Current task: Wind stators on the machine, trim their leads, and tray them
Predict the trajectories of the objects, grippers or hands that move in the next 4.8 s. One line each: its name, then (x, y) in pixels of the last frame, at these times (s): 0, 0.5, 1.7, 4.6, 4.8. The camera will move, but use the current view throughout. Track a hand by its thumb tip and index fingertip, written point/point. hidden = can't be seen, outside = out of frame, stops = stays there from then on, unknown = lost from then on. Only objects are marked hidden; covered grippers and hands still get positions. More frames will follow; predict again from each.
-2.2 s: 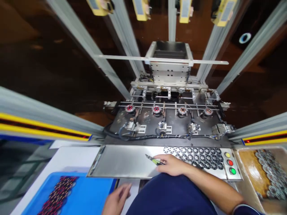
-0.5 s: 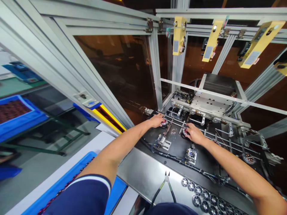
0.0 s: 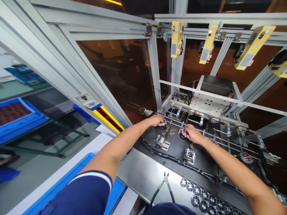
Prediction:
red-wire wound stator: (163, 123) (163, 122) (143, 169) stops
red-wire wound stator: (185, 132) (186, 131) (148, 172) stops
copper-wire wound stator: (213, 142) (213, 142) (213, 142) (141, 178) (141, 179)
copper-wire wound stator: (246, 157) (246, 157) (246, 157) (256, 163) (239, 158)
right hand: (183, 136)/(183, 131) (183, 134)/(183, 130) (221, 163)/(219, 155) (248, 153)/(248, 153) (231, 159)/(230, 158)

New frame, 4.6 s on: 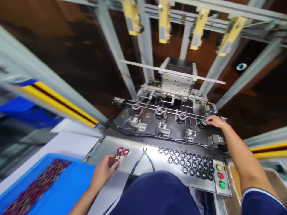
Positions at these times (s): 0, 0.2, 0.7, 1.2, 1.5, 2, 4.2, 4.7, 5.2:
copper-wire wound stator: (208, 121) (192, 116) (122, 160) stops
bare grey stator core: (161, 150) (161, 150) (161, 150) (160, 154) (159, 153) (113, 156) (135, 107) stops
left hand: (119, 162)/(115, 159) (116, 163)/(111, 157) (115, 175)/(115, 171) (123, 170)/(124, 166) (108, 175)/(108, 172) (105, 155)/(119, 140) unknown
right hand: (204, 117)/(205, 117) (189, 120)/(190, 120) (129, 165)/(130, 161) (159, 160)/(159, 156) (160, 157)/(158, 154) (112, 164)/(96, 159) (133, 108)/(135, 106) (134, 109)/(135, 106) (134, 110)/(127, 104)

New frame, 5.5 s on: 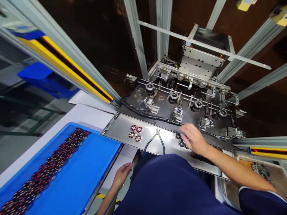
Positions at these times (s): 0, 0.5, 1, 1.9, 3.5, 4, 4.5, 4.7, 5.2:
bare grey stator core: (182, 143) (176, 147) (152, 139) (146, 145) hidden (175, 96) stops
bare grey stator core: (178, 136) (178, 136) (178, 136) (178, 136) (178, 136) (177, 136) (181, 144) (181, 143) (180, 153)
left hand: (132, 162)/(133, 164) (138, 160)/(136, 159) (140, 141)/(148, 133) (143, 151)/(148, 134) (147, 144)/(148, 142) (174, 143)/(178, 138) (179, 144)/(177, 141) (180, 148)/(175, 139) (174, 156)/(174, 145)
right hand: (182, 135)/(176, 130) (176, 152)/(175, 148) (153, 145)/(149, 140) (152, 148)/(154, 158) unknown

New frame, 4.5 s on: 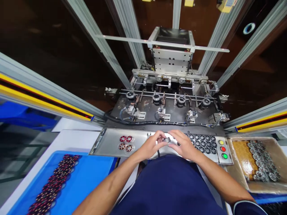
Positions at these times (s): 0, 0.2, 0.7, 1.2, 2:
bare grey stator core: (166, 140) (159, 139) (159, 148) (181, 99) (181, 100)
left hand: (166, 142)/(165, 139) (160, 144)/(157, 137) (158, 153)/(158, 143) (158, 148)/(156, 146) (172, 150)/(175, 145)
right hand: (169, 144)/(166, 135) (162, 143)/(155, 136) (163, 151)/(160, 159) (179, 99)/(177, 97) (178, 100)/(179, 100)

